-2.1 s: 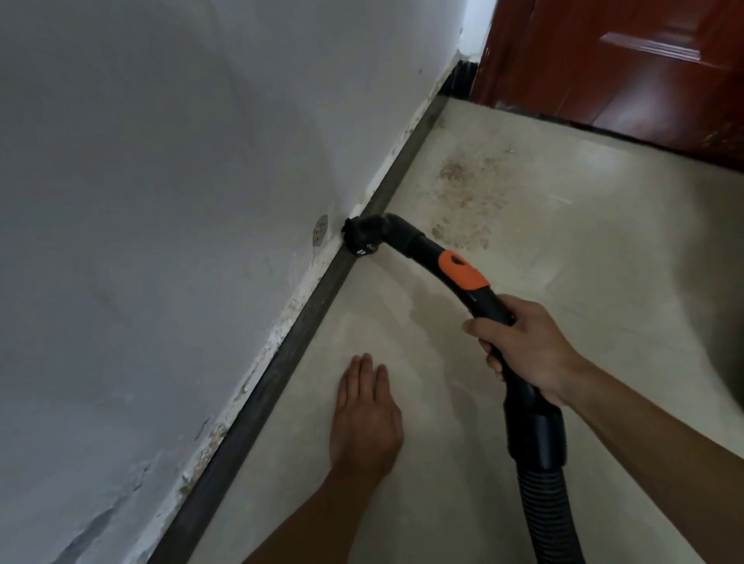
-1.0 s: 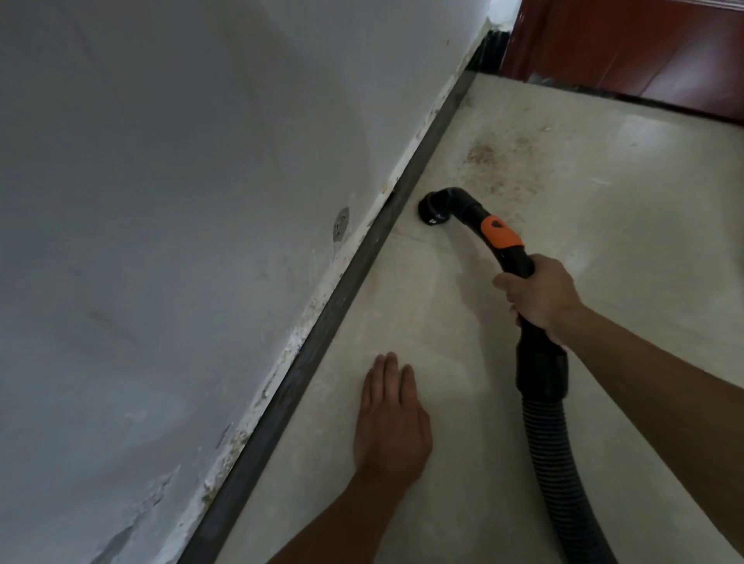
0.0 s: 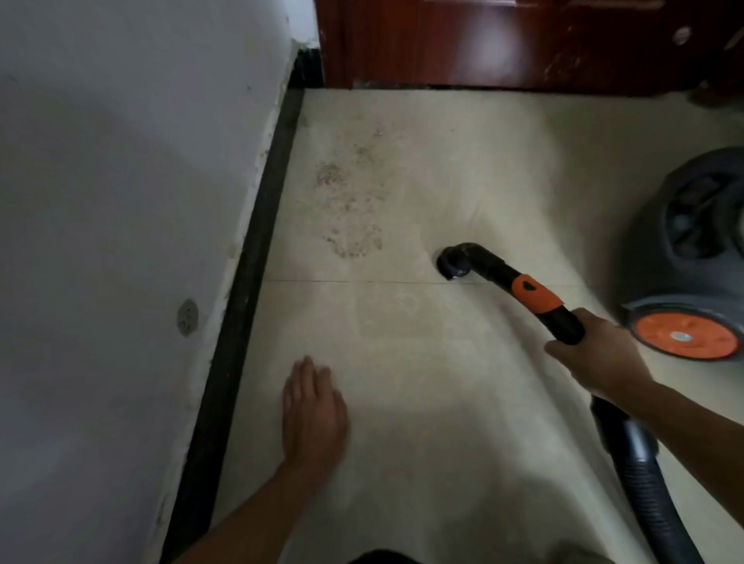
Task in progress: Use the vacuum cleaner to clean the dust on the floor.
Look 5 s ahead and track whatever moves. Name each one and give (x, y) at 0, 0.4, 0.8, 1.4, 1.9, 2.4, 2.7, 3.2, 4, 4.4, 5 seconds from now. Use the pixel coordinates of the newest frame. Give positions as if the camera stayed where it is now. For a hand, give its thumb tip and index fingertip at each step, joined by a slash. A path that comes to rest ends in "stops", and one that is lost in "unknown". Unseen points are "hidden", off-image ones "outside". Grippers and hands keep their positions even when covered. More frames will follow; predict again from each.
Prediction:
black vacuum hose with orange-trimmed handle and nozzle: (566, 327) (524, 293) (477, 289) (431, 262) (374, 225) (375, 224) (348, 154) (380, 211) (492, 236) (466, 227) (411, 224)
left hand: (330, 401)/(323, 385) (327, 321)/(304, 311) (328, 321)/(304, 310) (329, 319)/(304, 312) (329, 318)/(306, 312) (331, 320)/(310, 315) (333, 320)/(310, 314) (330, 317)/(308, 312) stops
right hand: (545, 346)/(559, 336) (508, 312)/(514, 300) (468, 307)/(465, 286) (425, 276)/(422, 258) (367, 242)/(370, 229) (367, 244)/(362, 226) (335, 171)/(344, 165) (370, 225)/(377, 216) (477, 252)/(487, 248) (454, 243)/(463, 238) (402, 239)/(410, 227)

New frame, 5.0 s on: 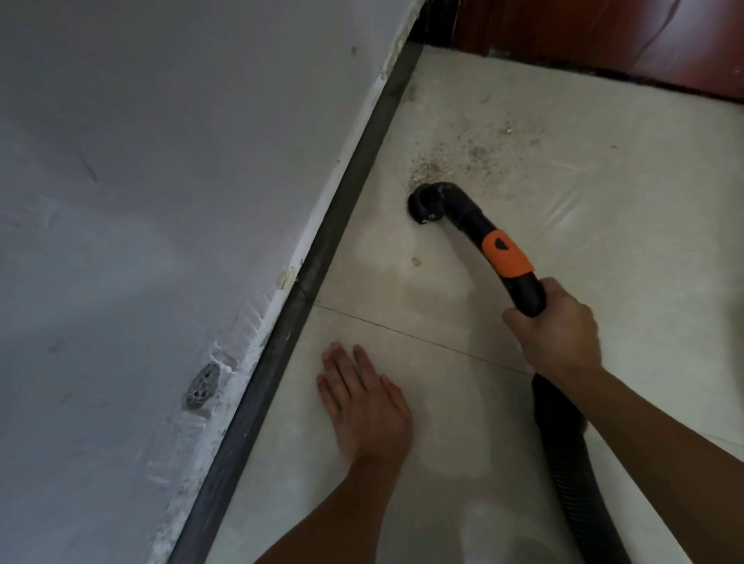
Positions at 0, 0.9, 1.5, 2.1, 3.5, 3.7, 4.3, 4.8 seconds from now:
black vacuum hose with orange-trimmed handle and nozzle: (527, 294) (707, 416) (623, 319) (600, 282) (513, 164) (517, 195) (569, 228) (499, 276)
left hand: (381, 382)/(354, 355) (410, 363)/(393, 332) (431, 269)/(397, 254) (431, 268)/(395, 257) (432, 263)/(395, 249) (432, 263)/(395, 249) (429, 265)/(393, 248) (367, 322)/(354, 296)
right hand: (507, 312)/(523, 296) (674, 439)/(692, 401) (604, 341)/(611, 293) (586, 302)/(589, 262) (499, 191)/(503, 165) (509, 222)/(500, 190) (558, 254)/(554, 225) (498, 298)/(493, 270)

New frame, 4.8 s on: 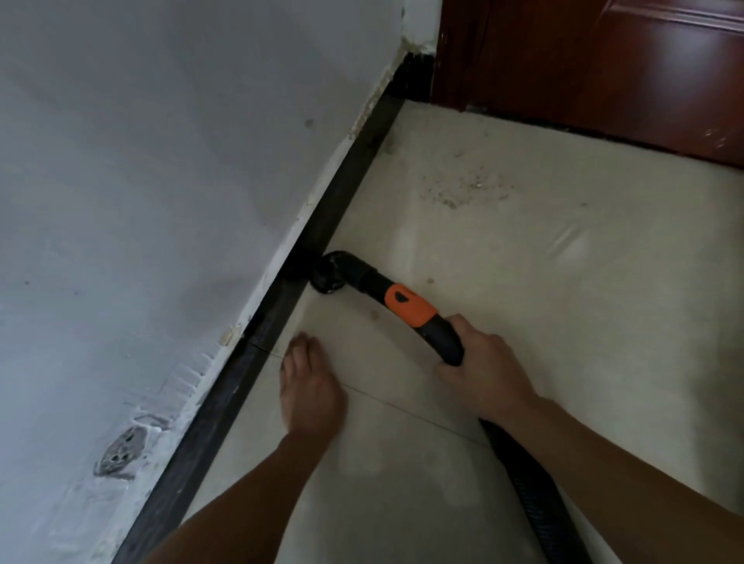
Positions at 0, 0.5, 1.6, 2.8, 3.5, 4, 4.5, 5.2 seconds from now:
black vacuum hose with orange-trimmed handle and nozzle: (443, 341) (683, 342) (597, 246) (501, 241) (523, 242) (563, 214) (545, 192) (508, 154)
left hand: (318, 376)/(311, 346) (387, 273)/(364, 256) (392, 274)/(366, 259) (393, 273)/(368, 255) (393, 273)/(369, 259) (396, 268)/(367, 252) (395, 269)/(369, 262) (393, 244)/(376, 221)
right hand: (441, 363)/(439, 333) (655, 363)/(672, 351) (578, 266)/(591, 250) (488, 258)/(494, 235) (511, 266)/(510, 242) (548, 231)/(562, 218) (530, 207)/(542, 194) (498, 168)/(511, 162)

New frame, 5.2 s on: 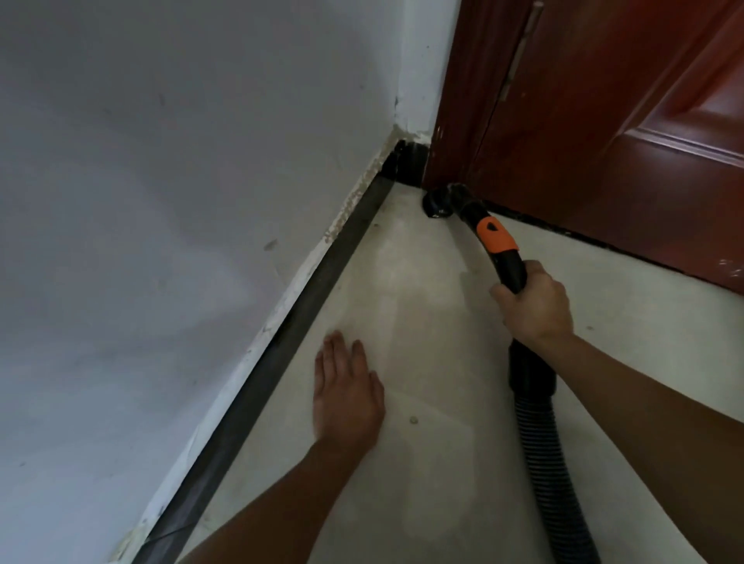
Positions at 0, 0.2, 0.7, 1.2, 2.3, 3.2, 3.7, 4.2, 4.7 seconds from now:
black vacuum hose with orange-trimmed handle and nozzle: (510, 271) (492, 260) (558, 273) (489, 267) (492, 217) (502, 279) (525, 328) (468, 248) (504, 381)
left hand: (371, 368)/(353, 334) (372, 368)/(354, 336) (370, 373)/(353, 351) (374, 367)/(356, 333) (369, 373)/(353, 347) (371, 366)/(353, 332) (346, 409)/(331, 370) (346, 412)/(333, 382) (343, 418)/(329, 383)
right hand: (498, 286)/(513, 278) (477, 272)/(491, 262) (541, 291)/(551, 277) (476, 285)/(485, 272) (477, 236)/(493, 216) (484, 304)/(489, 291) (508, 354)/(512, 339) (453, 264)/(469, 257) (501, 405)/(506, 378)

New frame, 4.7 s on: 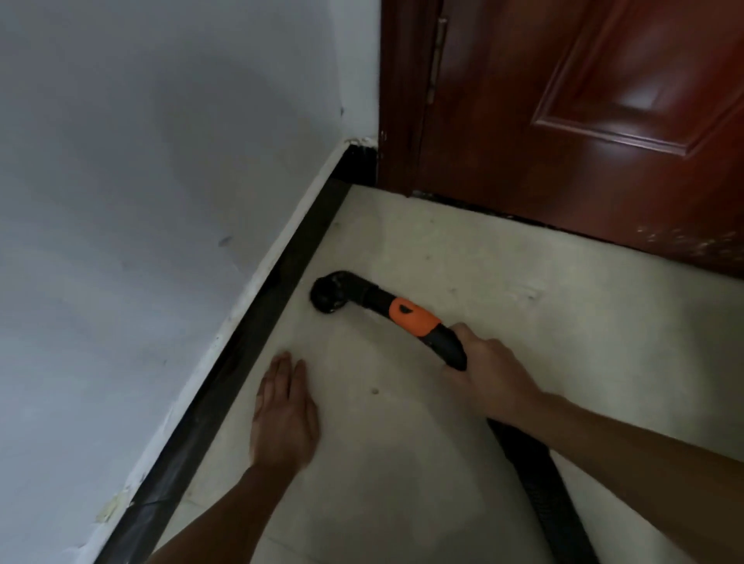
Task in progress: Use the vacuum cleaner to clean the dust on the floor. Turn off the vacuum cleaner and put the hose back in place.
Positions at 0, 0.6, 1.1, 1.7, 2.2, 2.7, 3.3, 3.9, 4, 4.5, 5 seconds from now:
black vacuum hose with orange-trimmed handle and nozzle: (446, 345) (598, 377) (543, 486) (524, 371) hidden hidden hidden hidden hidden hidden hidden
left hand: (310, 395)/(298, 367) (330, 408)/(312, 379) (307, 531)/(299, 466) (347, 499)/(333, 463) outside unknown
right hand: (444, 366)/(449, 343) (587, 404)/(601, 389) (537, 517)/(541, 482) (519, 404)/(528, 383) unknown

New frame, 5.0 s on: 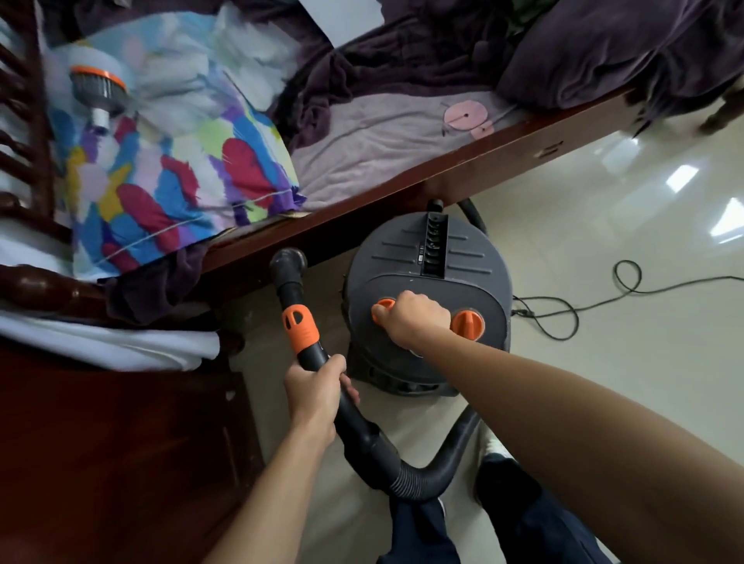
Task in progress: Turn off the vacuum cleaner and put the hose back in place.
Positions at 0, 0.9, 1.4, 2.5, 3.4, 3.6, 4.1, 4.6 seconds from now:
black vacuum hose with orange-trimmed handle and nozzle: (330, 387) (354, 341) (333, 300) (253, 87) (512, 199) (505, 219) (496, 240) (497, 245)
left hand: (341, 366)/(333, 365) (395, 315)/(384, 319) (373, 330)/(362, 320) (201, 176)/(233, 174) (435, 193)/(432, 179) (434, 188)/(431, 184) (437, 208)/(426, 209) (438, 212)/(426, 210)
right hand: (378, 304)/(400, 314) (483, 427)/(476, 442) (474, 436)/(474, 444) (407, 301)/(404, 298) (534, 226)/(539, 221) (523, 246)/(529, 241) (508, 266)/(510, 262) (504, 273)/(513, 266)

